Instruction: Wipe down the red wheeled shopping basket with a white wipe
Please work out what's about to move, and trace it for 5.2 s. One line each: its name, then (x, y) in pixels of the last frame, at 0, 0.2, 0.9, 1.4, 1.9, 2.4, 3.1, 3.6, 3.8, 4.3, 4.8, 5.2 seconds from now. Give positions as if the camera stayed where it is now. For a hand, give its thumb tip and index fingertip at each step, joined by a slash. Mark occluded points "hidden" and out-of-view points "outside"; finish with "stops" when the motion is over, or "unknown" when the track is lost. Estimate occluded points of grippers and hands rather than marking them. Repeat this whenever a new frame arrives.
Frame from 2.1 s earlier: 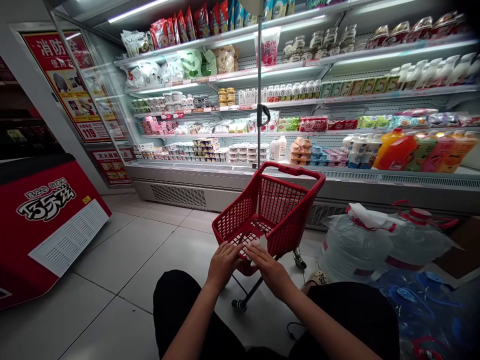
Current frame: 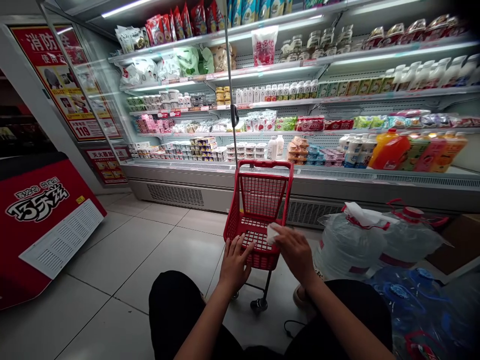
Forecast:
white wipe: (273, 234) (273, 251) (274, 249) (265, 243) (266, 243) (271, 247) (265, 244) (272, 257) (272, 264) (296, 234) (284, 256) (292, 239)
left hand: (246, 262)/(256, 243) (244, 263)/(255, 243) (267, 252)/(268, 250) (256, 233)/(260, 231) (263, 236)/(267, 229) (263, 243)/(268, 237) (256, 231)/(261, 232) (262, 242)/(260, 257) (262, 242)/(258, 258) (249, 255)/(250, 248) (249, 253)/(246, 251) (255, 252)/(250, 251)
right hand: (276, 242)/(270, 239) (274, 264)/(268, 262) (280, 241)/(275, 242) (278, 239)/(271, 241) (284, 236)/(281, 226) (270, 249)/(265, 244) (271, 246)/(266, 243) (295, 236)/(270, 242) (288, 249)/(268, 248) (300, 246)/(290, 231) (295, 274)/(276, 255) (299, 253)/(284, 236)

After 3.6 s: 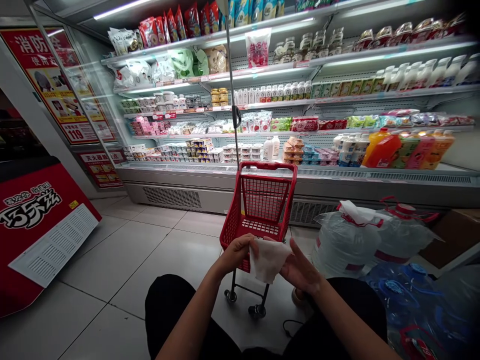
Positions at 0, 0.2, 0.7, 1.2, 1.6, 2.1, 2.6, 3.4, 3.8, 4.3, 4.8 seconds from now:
red wheeled shopping basket: (259, 216) (259, 216) (261, 219) (261, 219) (258, 216) (249, 216) (239, 215) stops
white wipe: (269, 258) (268, 264) (292, 234) (281, 257) (288, 239) (277, 251) (278, 240) (275, 242) (280, 241) (259, 255) (271, 246)
left hand: (258, 243)/(256, 258) (258, 243)/(255, 259) (246, 256)/(247, 249) (246, 254)/(243, 252) (252, 253)/(247, 252) (254, 252)/(250, 254) (252, 253)/(251, 257) (247, 258)/(248, 253) (246, 259)/(246, 258) (245, 260)/(250, 238) (247, 255)/(253, 235)
right hand: (291, 236)/(267, 242) (283, 249)/(265, 249) (296, 246)/(286, 231) (292, 273)/(272, 255) (296, 253)/(280, 236) (281, 270)/(267, 247) (281, 252)/(271, 236) (277, 259)/(267, 239) (284, 256)/(269, 238) (269, 273)/(249, 253) (275, 264)/(262, 243)

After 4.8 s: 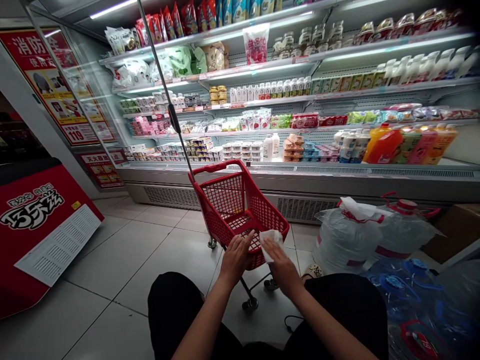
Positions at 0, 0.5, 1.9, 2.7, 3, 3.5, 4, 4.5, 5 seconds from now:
white wipe: (271, 243) (282, 239) (288, 237) (295, 239) (288, 237) (282, 235) (295, 232) (280, 231) (259, 229)
left hand: (248, 253)/(253, 232) (256, 251)/(260, 236) (250, 245)/(258, 222) (249, 247)/(261, 224) (255, 250)/(261, 223) (246, 246)/(255, 224) (251, 246)/(252, 221) (243, 244)/(249, 221) (240, 243)/(243, 218)
right hand: (276, 261)/(262, 240) (286, 255)/(274, 237) (289, 253)/(279, 232) (294, 253)/(286, 233) (287, 249)/(279, 229) (285, 251)/(272, 230) (288, 243)/(283, 224) (279, 246)/(268, 226) (261, 243)/(248, 224)

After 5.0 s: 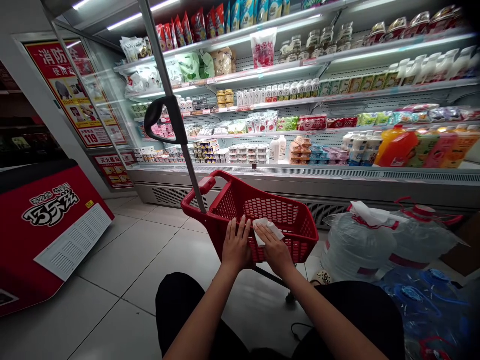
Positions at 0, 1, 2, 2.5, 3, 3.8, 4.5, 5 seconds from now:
red wheeled shopping basket: (252, 221) (255, 223) (248, 220) (245, 219) (247, 218) (243, 218) (233, 218) (230, 219)
white wipe: (266, 231) (254, 229) (296, 238) (282, 240) (277, 238) (288, 251) (281, 248) (290, 236)
left hand: (247, 245)/(250, 220) (238, 240)/(243, 218) (246, 244)/(250, 221) (250, 250)/(257, 227) (254, 251)/(259, 228) (255, 253)/(266, 233) (264, 270)/(271, 242) (260, 271)/(269, 246)
right hand: (268, 245)/(255, 227) (255, 243)/(242, 223) (291, 247)/(281, 229) (286, 255)/(271, 234) (279, 251)/(266, 230) (294, 267)/(277, 247) (287, 261)/(272, 245) (285, 244)/(277, 236)

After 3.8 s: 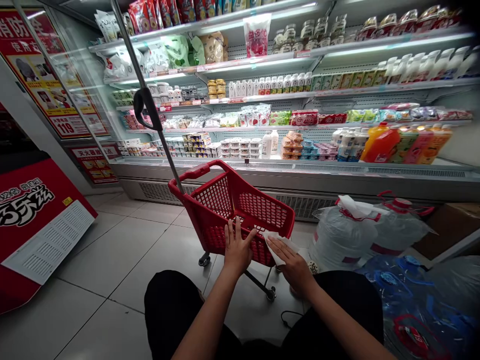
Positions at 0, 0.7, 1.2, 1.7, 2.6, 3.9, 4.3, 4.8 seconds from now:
red wheeled shopping basket: (234, 214) (223, 214) (221, 215) (225, 213) (226, 214) (244, 212) (248, 212) (247, 212)
white wipe: (278, 246) (272, 243) (281, 231) (279, 237) (260, 247) (255, 253) (270, 252) (273, 254)
left hand: (246, 249)/(257, 228) (255, 265)/(262, 238) (251, 267)/(261, 241) (253, 266)/(255, 242) (235, 258)/(231, 236) (235, 255)/(226, 230) (241, 254)/(231, 230) (243, 254)/(235, 230)
right hand: (284, 260)/(268, 242) (277, 256)/(263, 240) (276, 239)/(268, 231) (274, 246)/(265, 237) (264, 257)/(248, 242) (266, 258)/(248, 246) (272, 259)/(258, 243) (281, 271)/(260, 254)

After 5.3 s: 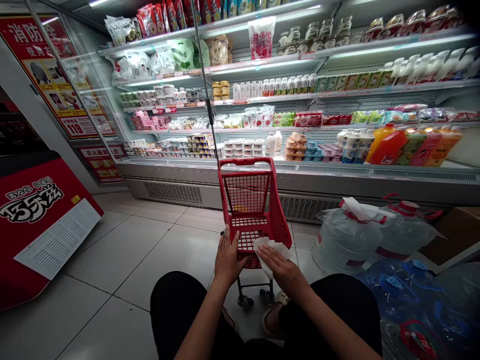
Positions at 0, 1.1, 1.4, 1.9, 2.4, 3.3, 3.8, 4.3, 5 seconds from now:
red wheeled shopping basket: (252, 212) (250, 209) (250, 211) (245, 210) (242, 212) (239, 212) (238, 212) (240, 212) (255, 214)
white wipe: (271, 253) (277, 244) (285, 237) (270, 235) (261, 231) (262, 225) (257, 224) (260, 218) (274, 220)
left hand: (246, 254)/(240, 231) (253, 263)/(257, 241) (244, 262)/(251, 245) (232, 253)/(236, 239) (242, 256)/(243, 237) (236, 257)/(240, 243) (244, 252)/(238, 238) (234, 250)/(227, 234) (236, 252)/(241, 236)
right hand: (279, 265)/(258, 250) (279, 258)/(270, 242) (284, 246)/(271, 237) (270, 250)/(260, 238) (260, 243)/(248, 233) (259, 237)/(251, 224) (256, 234)/(246, 228) (255, 226)/(247, 221) (270, 232)/(263, 217)

